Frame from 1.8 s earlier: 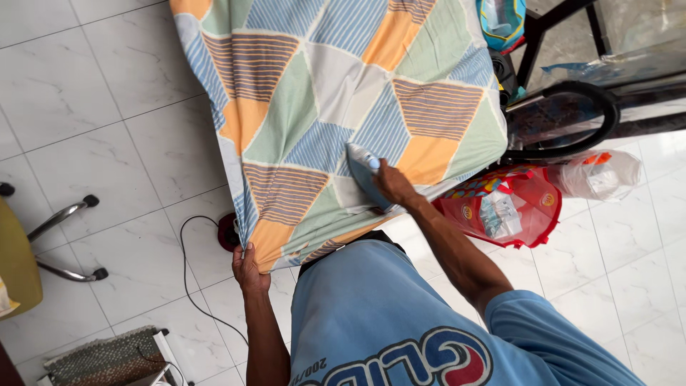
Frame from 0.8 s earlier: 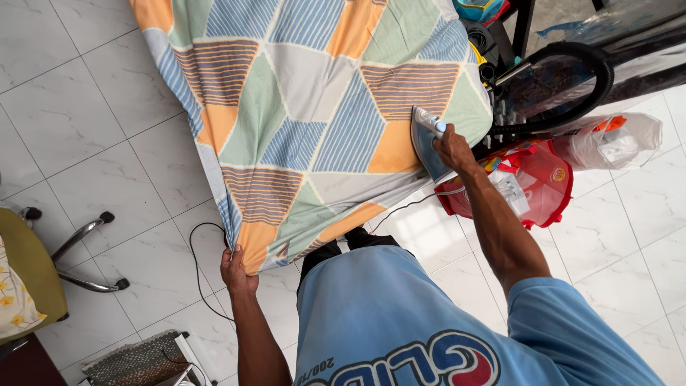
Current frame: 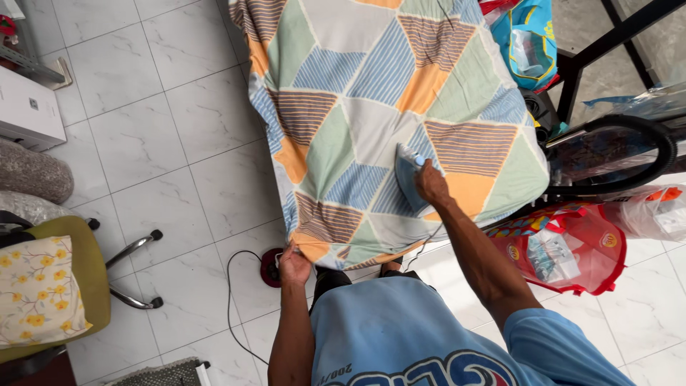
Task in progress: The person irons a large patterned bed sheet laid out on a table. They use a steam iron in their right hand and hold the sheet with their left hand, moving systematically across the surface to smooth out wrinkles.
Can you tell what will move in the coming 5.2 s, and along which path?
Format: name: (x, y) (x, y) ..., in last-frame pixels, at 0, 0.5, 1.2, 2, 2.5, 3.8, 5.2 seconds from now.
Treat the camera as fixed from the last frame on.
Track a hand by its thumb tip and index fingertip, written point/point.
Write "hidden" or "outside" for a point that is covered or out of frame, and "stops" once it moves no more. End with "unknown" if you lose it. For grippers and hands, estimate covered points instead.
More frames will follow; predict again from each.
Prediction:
blue and white steam iron: (413, 176) (386, 190) (373, 160) (415, 170) (359, 152) (427, 134) (387, 146)
geometric patterned bed sheet: (381, 107) (374, 75) (375, 61) (385, 56) (370, 49) (384, 46) (379, 32)
left hand: (292, 239)/(296, 230) (287, 173)/(299, 166) (274, 155)/(284, 152) (293, 139)/(310, 145) (270, 140)/(281, 141) (275, 138)/(281, 133) (265, 67)/(277, 70)
right hand: (415, 172)/(426, 166) (390, 189)/(399, 183) (375, 163)/(385, 158) (419, 171)/(429, 165) (365, 157)/(368, 150) (434, 133)/(444, 129) (390, 154)/(401, 148)

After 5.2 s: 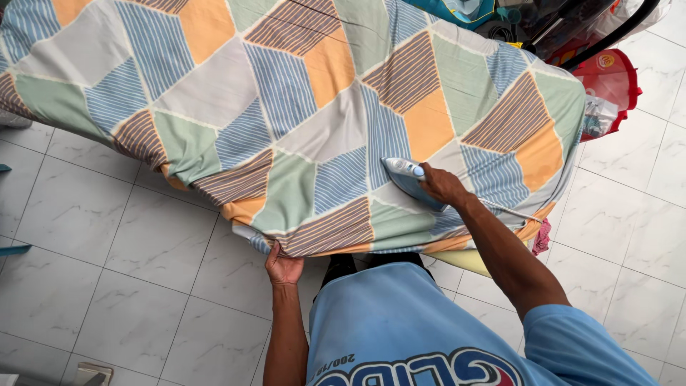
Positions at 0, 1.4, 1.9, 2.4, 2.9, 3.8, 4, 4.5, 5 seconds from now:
blue and white steam iron: (412, 180) (403, 144) (375, 157) (389, 108) (345, 170) (420, 112) (398, 126) (347, 145) (364, 111)
geometric patterned bed sheet: (311, 118) (307, 112) (306, 109) (312, 109) (297, 113) (309, 104) (321, 105) (315, 90) (305, 95)
left hand: (276, 242)/(282, 229) (255, 254)/(265, 241) (260, 253)/(263, 239) (265, 248)/(272, 236) (260, 251)/(266, 235) (229, 230)/(232, 218) (223, 222)/(228, 208) (226, 206)/(235, 200) (203, 219)/(216, 206)
right hand: (422, 184)/(422, 170) (411, 141)/(410, 130) (385, 155)/(382, 143) (394, 101)/(397, 88) (356, 173)/(354, 159) (426, 110)/(435, 100) (404, 125)/(410, 114) (357, 149)/(357, 136) (367, 107)/(371, 86)

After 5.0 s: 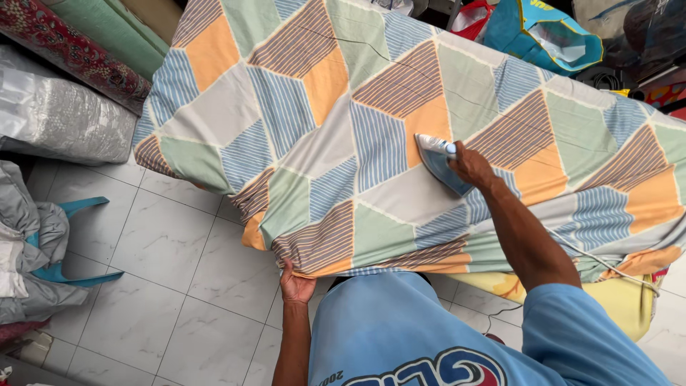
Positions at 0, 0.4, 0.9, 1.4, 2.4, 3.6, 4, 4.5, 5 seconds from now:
blue and white steam iron: (443, 162) (401, 193) (404, 161) (424, 173) (374, 243) (395, 204) (425, 204) (420, 222) (430, 198)
geometric patterned bed sheet: (386, 145) (385, 150) (374, 153) (399, 154) (384, 171) (407, 172) (403, 162) (405, 170) (401, 164)
left hand: (286, 256)/(297, 243) (272, 258)/(276, 245) (259, 261)/(266, 248) (233, 268)/(235, 250) (257, 258)/(266, 252) (293, 269)/(304, 269) (287, 264)/(296, 262) (289, 265)/(297, 267) (295, 274)/(299, 271)
right hand: (446, 158)/(452, 138) (411, 188)/(410, 179) (412, 159)/(415, 147) (434, 171)/(436, 163) (378, 265)/(376, 246) (390, 208)/(404, 203) (422, 207)/(438, 205) (420, 221)/(432, 222) (427, 194)/(447, 190)

